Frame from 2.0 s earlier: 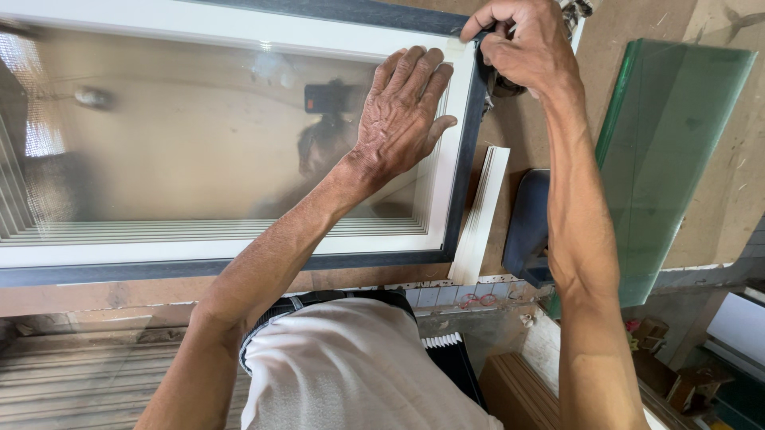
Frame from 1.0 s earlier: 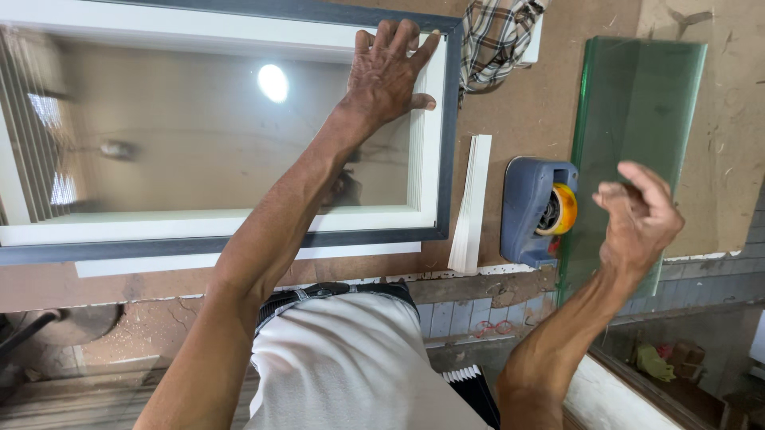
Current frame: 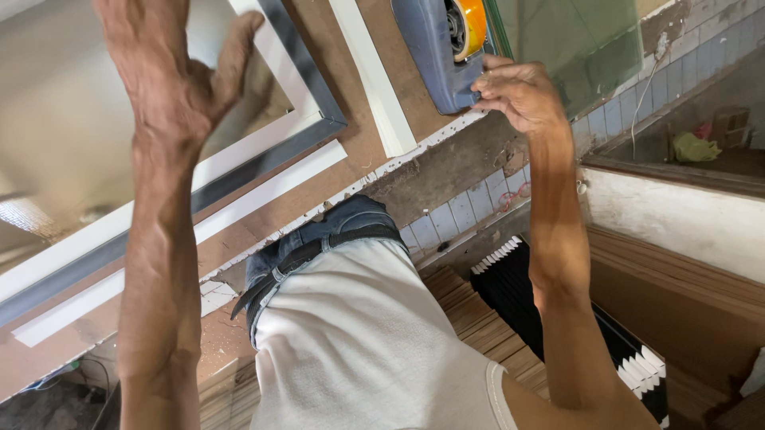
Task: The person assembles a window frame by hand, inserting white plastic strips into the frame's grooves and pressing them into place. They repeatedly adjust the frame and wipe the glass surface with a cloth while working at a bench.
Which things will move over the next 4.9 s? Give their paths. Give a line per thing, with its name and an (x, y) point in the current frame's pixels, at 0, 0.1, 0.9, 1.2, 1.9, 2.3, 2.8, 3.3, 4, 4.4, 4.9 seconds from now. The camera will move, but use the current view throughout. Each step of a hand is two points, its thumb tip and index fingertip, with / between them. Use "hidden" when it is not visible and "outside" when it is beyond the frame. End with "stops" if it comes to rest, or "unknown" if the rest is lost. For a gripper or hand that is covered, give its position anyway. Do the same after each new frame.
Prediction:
piece of clear tape: hidden hidden (504, 106) (429, 123) (343, 94) (347, 93) (344, 94) (342, 92) (341, 90) hidden hidden
left hand: (234, 29)/outside (270, 69)/(219, 13) (375, 141)/(366, 115) (419, 144)/(427, 126) (313, 95)/(321, 81) (301, 97)/(312, 71) (300, 102)/(321, 68) (299, 101)/(318, 64) (295, 100)/(323, 98) (318, 88)/(322, 82) (329, 98)/(313, 77)
right hand: (484, 82)/(478, 70) (501, 81)/(495, 75) (502, 138)/(496, 120) (442, 165)/(426, 141) (360, 105)/(354, 97) (358, 108)/(352, 101) (353, 123)/(348, 112) (356, 124)/(347, 109) (361, 130)/(353, 119) (430, 148)/(421, 132) (529, 86)/(533, 71)

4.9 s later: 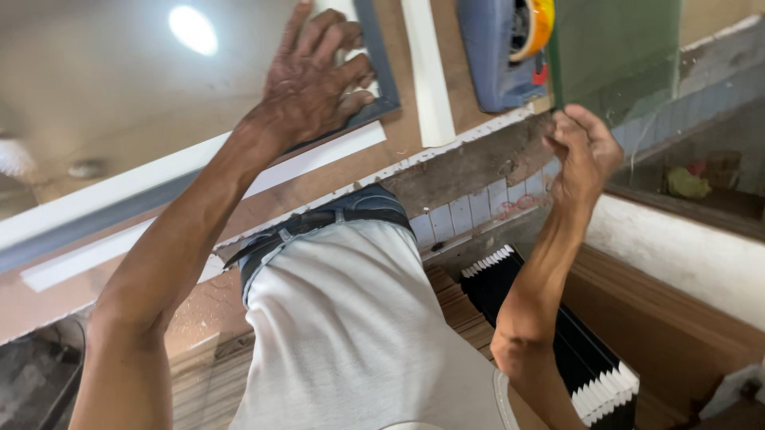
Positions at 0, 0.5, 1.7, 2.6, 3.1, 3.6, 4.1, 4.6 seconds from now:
short white plastic strip: (427, 60) (427, 60) (427, 60) (427, 60) (427, 60) outside outside outside
piece of clear tape: hidden hidden (532, 94) (94, 79) outside outside outside outside
left hand: (373, 102)/(360, 79) (386, 113)/(363, 81) (410, 87)/(404, 70) unknown
right hand: (566, 122)/(570, 108) (533, 82)/(529, 79) (522, 147)/(520, 127) outside (452, 27)/outside (471, 32)/(500, 33) (495, 17)/(512, 9) outside/(514, 6)

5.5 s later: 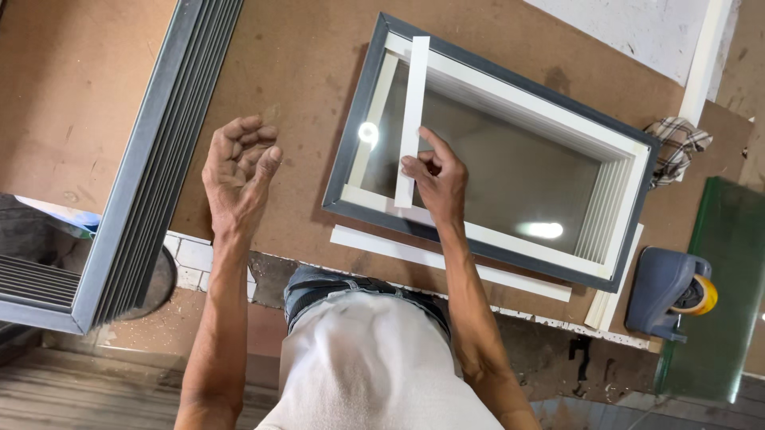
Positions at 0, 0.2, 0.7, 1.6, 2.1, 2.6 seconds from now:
short white plastic strip: (412, 122) (381, 120) (373, 125) (365, 119) stops
piece of clear tape: (270, 116) (248, 127) (294, 115) (360, 2) (392, 46) (394, 59)
left hand: (281, 151)/(258, 123) (259, 157)/(241, 132) (294, 149)/(282, 124) (355, 32)/(347, 6) (388, 32)/(385, 35) (389, 37)/(385, 48)
right hand: (406, 160)/(423, 132) (365, 154)/(384, 127) (359, 163)/(371, 135) (363, 119)/(383, 78) (362, 120)/(379, 81) (361, 122)/(378, 85)

